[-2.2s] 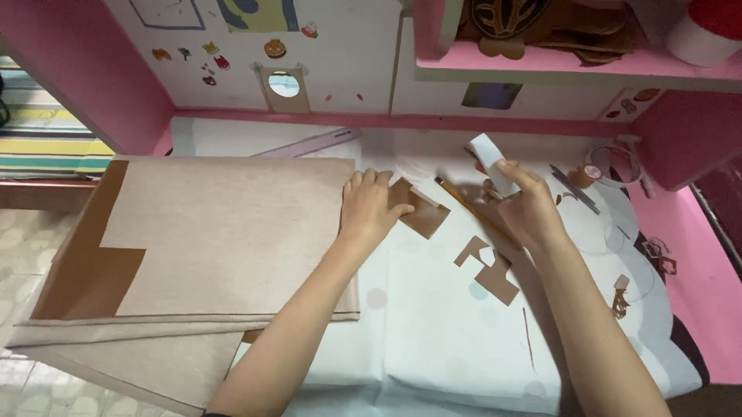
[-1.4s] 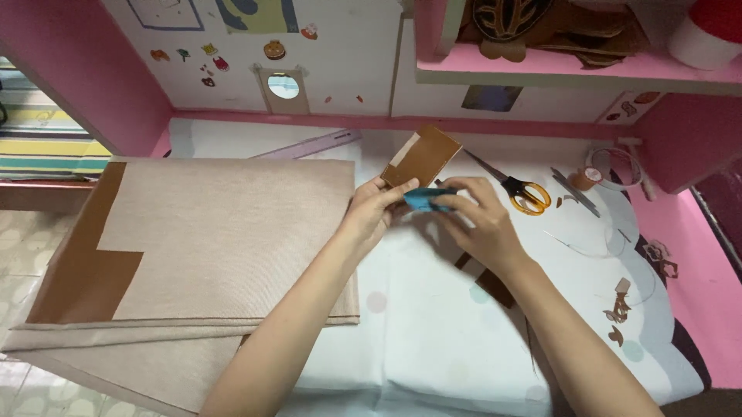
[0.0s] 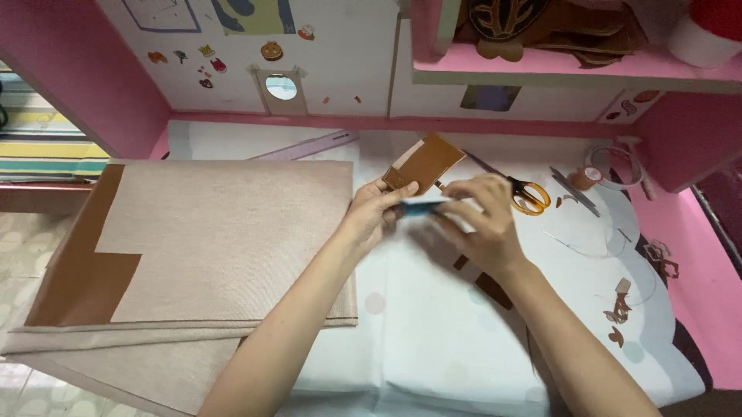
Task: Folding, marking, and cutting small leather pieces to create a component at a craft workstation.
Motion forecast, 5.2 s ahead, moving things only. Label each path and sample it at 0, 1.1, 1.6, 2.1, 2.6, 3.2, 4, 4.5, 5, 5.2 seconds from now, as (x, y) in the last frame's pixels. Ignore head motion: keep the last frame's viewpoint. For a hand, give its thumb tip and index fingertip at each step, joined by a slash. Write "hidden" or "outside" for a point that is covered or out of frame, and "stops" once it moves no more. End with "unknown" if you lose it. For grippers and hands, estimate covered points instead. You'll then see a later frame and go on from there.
brown rectangular leather piece: (424, 163) (416, 168) (415, 173) (412, 182) (413, 184) (412, 185) (418, 178) (417, 174) (408, 168) (414, 167)
folded blue sandpaper: (424, 207) (452, 176) (441, 189) (441, 193) (438, 197) (417, 211) (411, 210) (429, 197) (460, 178) (412, 211)
left hand: (420, 186)/(412, 180) (417, 184)/(408, 183) (411, 189)/(405, 187) (411, 197)/(403, 193) (416, 197)/(407, 194) (414, 197)/(406, 194) (414, 195)/(406, 192) (418, 189)/(406, 190) (415, 182)/(401, 180) (417, 183)/(405, 180)
right hand: (435, 208)/(442, 208) (463, 188)/(464, 192) (446, 204)/(450, 198) (449, 207)/(449, 202) (444, 211)/(446, 205) (431, 218)/(433, 211) (429, 217)/(431, 209) (444, 204)/(444, 202) (454, 197)/(459, 189) (425, 214)/(430, 212)

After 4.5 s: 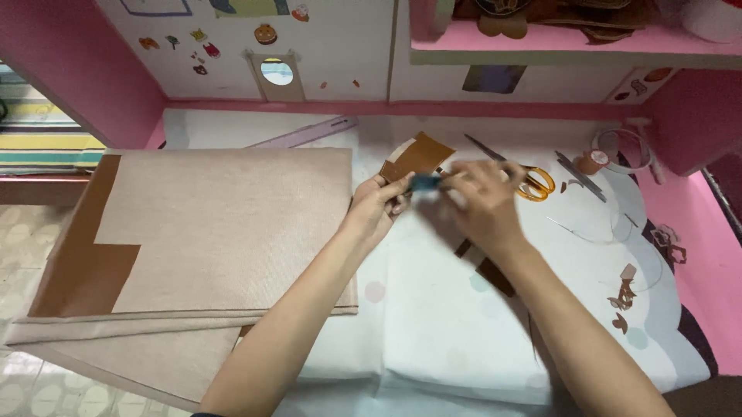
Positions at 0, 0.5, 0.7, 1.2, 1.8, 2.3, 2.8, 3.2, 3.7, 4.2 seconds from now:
folded blue sandpaper: (429, 183) (461, 162) (411, 197) (451, 167) (451, 171) (435, 183) (429, 187) (418, 195) (416, 196) (435, 179)
right hand: (445, 190)/(445, 187) (455, 182)/(460, 174) (425, 200)/(430, 198) (447, 186)/(452, 180) (447, 187)/(452, 181) (439, 192)/(442, 185) (432, 196)/(438, 193) (427, 200)/(430, 197) (427, 202)/(430, 196) (445, 194)/(445, 186)

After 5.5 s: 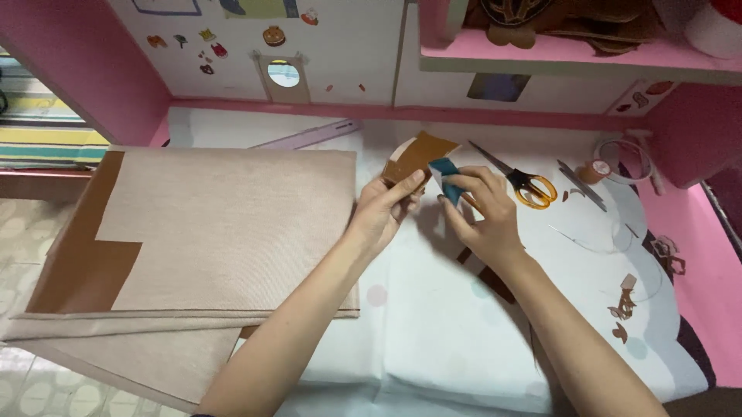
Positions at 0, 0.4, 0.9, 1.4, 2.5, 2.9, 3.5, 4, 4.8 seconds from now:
brown rectangular leather piece: (417, 158) (411, 159) (409, 154) (412, 154) (409, 154) (405, 154) (377, 137) (369, 148) (376, 149)
folded blue sandpaper: (448, 178) (452, 176) (411, 210) (434, 195) (409, 209) (480, 158) (457, 192) stops
orange and black scissors: (518, 180) (518, 180) (518, 180) (518, 180) (518, 180) (518, 180) (522, 184) (522, 169) (447, 212)
left hand: (428, 170)/(417, 169) (423, 173)/(415, 183) (416, 165)/(408, 172) (421, 162)/(405, 181) (417, 166)/(397, 189) (413, 167)/(406, 186) (411, 157)/(401, 169) (400, 157)/(394, 156) (416, 160)/(404, 149)
right hand: (443, 199)/(445, 183) (438, 202)/(442, 186) (416, 225)/(416, 203) (426, 218)/(424, 200) (414, 226)/(416, 204) (450, 193)/(463, 173) (532, 194)/(539, 183) (520, 186)/(526, 187) (436, 235)/(456, 245)

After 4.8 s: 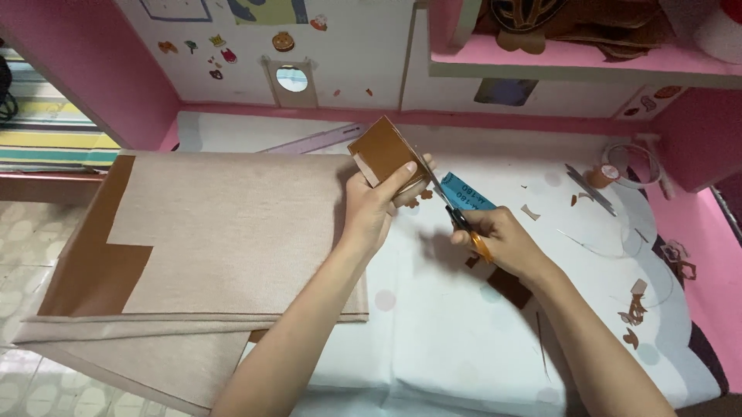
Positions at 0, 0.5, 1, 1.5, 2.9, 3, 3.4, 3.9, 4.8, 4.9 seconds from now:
brown rectangular leather piece: (386, 154) (386, 156) (388, 157) (387, 156) (388, 164) (387, 164) (387, 167) (394, 173) stops

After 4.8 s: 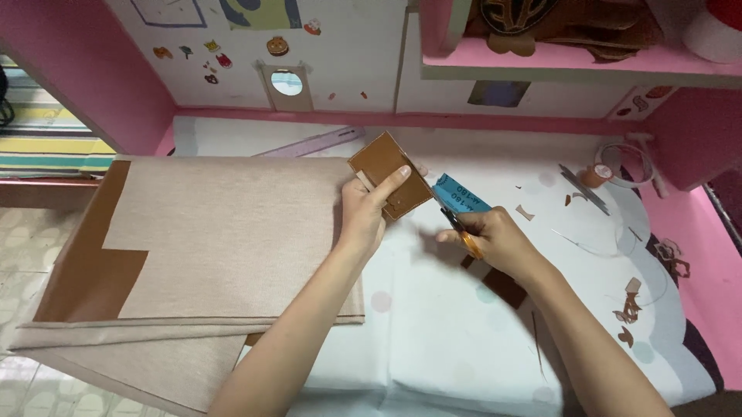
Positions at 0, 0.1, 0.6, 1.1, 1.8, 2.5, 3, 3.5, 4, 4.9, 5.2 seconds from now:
brown rectangular leather piece: (390, 175) (390, 175) (387, 182) (388, 185) (391, 187) (394, 186) (396, 190) (398, 188) (398, 194) (406, 199) (410, 205)
left hand: (418, 160)/(406, 158) (418, 161)/(406, 158) (401, 163)/(389, 158) (406, 167)/(391, 159) (412, 168)/(396, 160) (410, 167)/(398, 164) (413, 169)/(402, 166) (410, 165)/(400, 162) (418, 169)/(409, 164) (420, 179)/(409, 175) (433, 184)/(421, 179)

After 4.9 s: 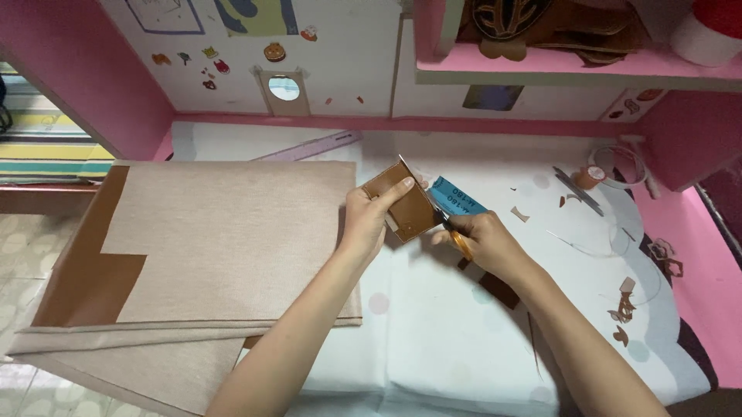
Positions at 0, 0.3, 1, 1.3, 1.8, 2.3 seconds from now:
brown rectangular leather piece: (401, 200) (406, 206) (400, 205) (397, 210) (399, 215) (409, 220)
orange and black scissors: (445, 219) (445, 218) (493, 176) (492, 182) (486, 188) (487, 189)
left hand: (414, 181)/(404, 177) (427, 186)/(416, 181) (420, 173)/(411, 169) (416, 182)/(411, 173) (418, 193)/(416, 185) (423, 204)/(409, 198)
right hand: (431, 239)/(453, 251) (430, 237)/(453, 251) (493, 194)/(507, 188) (494, 199)/(509, 189) (494, 204)/(505, 193) (498, 203)/(507, 195)

